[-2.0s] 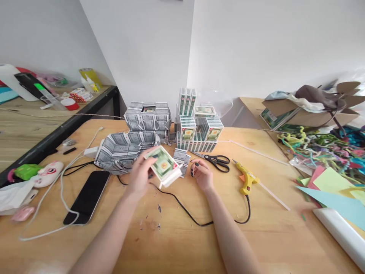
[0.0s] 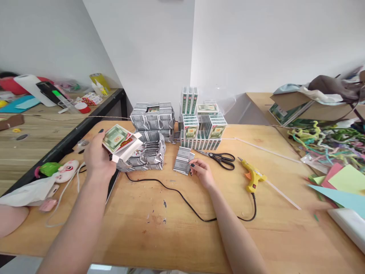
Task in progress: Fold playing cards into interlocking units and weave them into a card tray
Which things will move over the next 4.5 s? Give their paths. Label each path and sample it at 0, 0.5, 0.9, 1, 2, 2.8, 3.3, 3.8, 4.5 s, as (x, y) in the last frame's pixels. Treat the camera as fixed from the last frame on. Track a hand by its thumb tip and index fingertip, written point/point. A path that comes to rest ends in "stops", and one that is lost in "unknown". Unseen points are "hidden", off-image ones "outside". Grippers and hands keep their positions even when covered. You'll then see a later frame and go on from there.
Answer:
green playing card box: (119, 142) (124, 137) (107, 123) (114, 129) (152, 105) (145, 108) (154, 110) (148, 105) (146, 106)
small bunch of red and white cards: (130, 142) (134, 150) (128, 148) stops
left hand: (107, 133)/(110, 131) (116, 133)/(115, 124) (86, 113)/(94, 108) (100, 116)/(106, 116) (142, 109)/(147, 103) (139, 104)/(143, 104) (157, 122)/(159, 109) (166, 126)/(163, 117) (161, 122)/(162, 114)

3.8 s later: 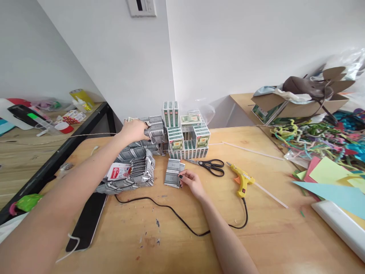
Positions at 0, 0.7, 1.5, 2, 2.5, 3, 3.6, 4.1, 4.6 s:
green playing card box: (132, 121) (130, 123) (144, 156) (180, 201) (182, 199) (179, 200) stops
woven card box with a square opening: (146, 129) (143, 131) (161, 168) (188, 202) (189, 202) (186, 202) stops
left hand: (152, 140)/(149, 131) (147, 137)/(147, 128) (159, 196)/(165, 177) (174, 236)/(186, 228) (179, 207)/(186, 194) (175, 211)/(182, 200) (170, 208)/(173, 200) (174, 210)/(174, 199) (165, 211)/(174, 202)
right hand: (181, 176)/(179, 176) (182, 177)/(181, 177) (201, 180)/(193, 167) (210, 192)/(208, 181) (198, 195)/(206, 177) (191, 194)/(201, 176) (191, 194)/(196, 177) (192, 190)/(194, 177) (195, 187)/(193, 176)

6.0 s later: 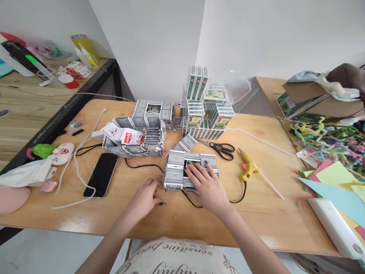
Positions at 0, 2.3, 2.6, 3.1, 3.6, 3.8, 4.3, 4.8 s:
green playing card box: (193, 167) (156, 156) (173, 158) (174, 151) (174, 143) (174, 138) (162, 110) (155, 92)
woven card box with a square opening: (191, 171) (153, 163) (168, 164) (168, 169) (178, 171) (166, 141) (157, 116) (152, 100)
left hand: (158, 198)/(161, 189) (112, 167)/(123, 155) (131, 161)/(139, 150) (144, 163)/(147, 147) (146, 160)/(151, 143) (130, 140)/(135, 126) unknown

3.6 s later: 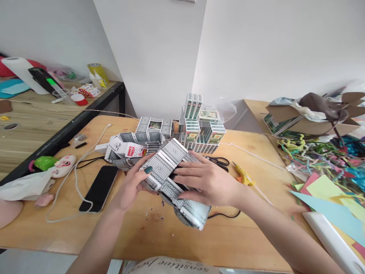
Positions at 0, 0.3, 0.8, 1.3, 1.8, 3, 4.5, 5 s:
green playing card box: (174, 155) (174, 151) (164, 127) (158, 112) stops
woven card box with a square opening: (177, 181) (167, 154) (159, 132) (155, 118) stops
small bunch of red and white cards: (128, 149) (128, 149) (128, 149) (128, 149) (128, 149) (128, 149) (138, 145) (136, 141)
left hand: (149, 170)/(153, 156) (137, 153)/(141, 141) unknown
right hand: (184, 198)/(175, 185) (212, 173)/(203, 167) (218, 193)/(213, 191) (213, 195)/(207, 195) (201, 161)/(198, 166) (197, 160)/(196, 157) stops

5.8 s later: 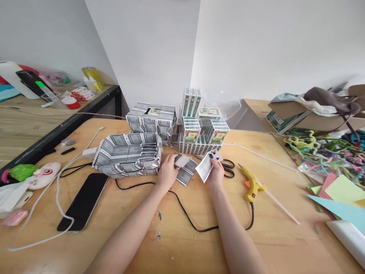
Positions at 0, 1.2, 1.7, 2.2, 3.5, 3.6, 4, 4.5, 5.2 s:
small bunch of red and white cards: (182, 161) (178, 154) (179, 157) (178, 157) (187, 160) (187, 159) (187, 158) (187, 158) (183, 157)
folded card strip with spade end: (207, 165) (197, 166) (191, 174) (183, 182) stops
left hand: (176, 166)/(179, 156) (178, 161)/(175, 147) (178, 161)/(176, 154) (176, 164)/(175, 153) (183, 164)/(185, 157) (182, 163)/(182, 153) (180, 163)/(183, 152) (178, 161)/(179, 152) (178, 164)/(175, 150)
right hand: (211, 158)/(212, 156) (205, 159)/(205, 156) (195, 167)/(200, 152) (184, 173)/(184, 155) (193, 164)/(190, 157) (195, 164)/(194, 155) (194, 165)/(195, 151) (198, 163)/(196, 153) (192, 163)/(192, 156)

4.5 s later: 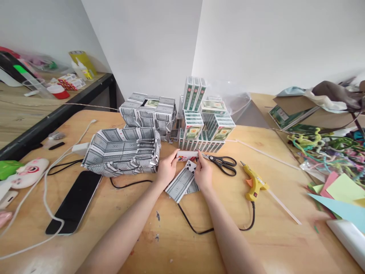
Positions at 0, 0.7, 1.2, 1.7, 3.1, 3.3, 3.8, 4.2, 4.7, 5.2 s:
small bunch of red and white cards: (188, 155) (183, 155) (176, 152) (176, 147) (170, 145) stops
folded card strip with spade end: (182, 183) (182, 183) (182, 183) (182, 183) (182, 183) (170, 193) (185, 177) (177, 195) (167, 198) (168, 198)
left hand: (177, 159)/(179, 149) (178, 161)/(174, 147) (172, 159)/(166, 144) unknown
right hand: (198, 161)/(197, 150) (192, 161)/(192, 153) (186, 165)/(185, 151) (185, 167)/(187, 150) (185, 164)/(183, 161) (181, 173)/(183, 171) (196, 158)/(192, 163) (190, 161)/(189, 163) (175, 150)/(179, 151) (181, 151)/(182, 155)

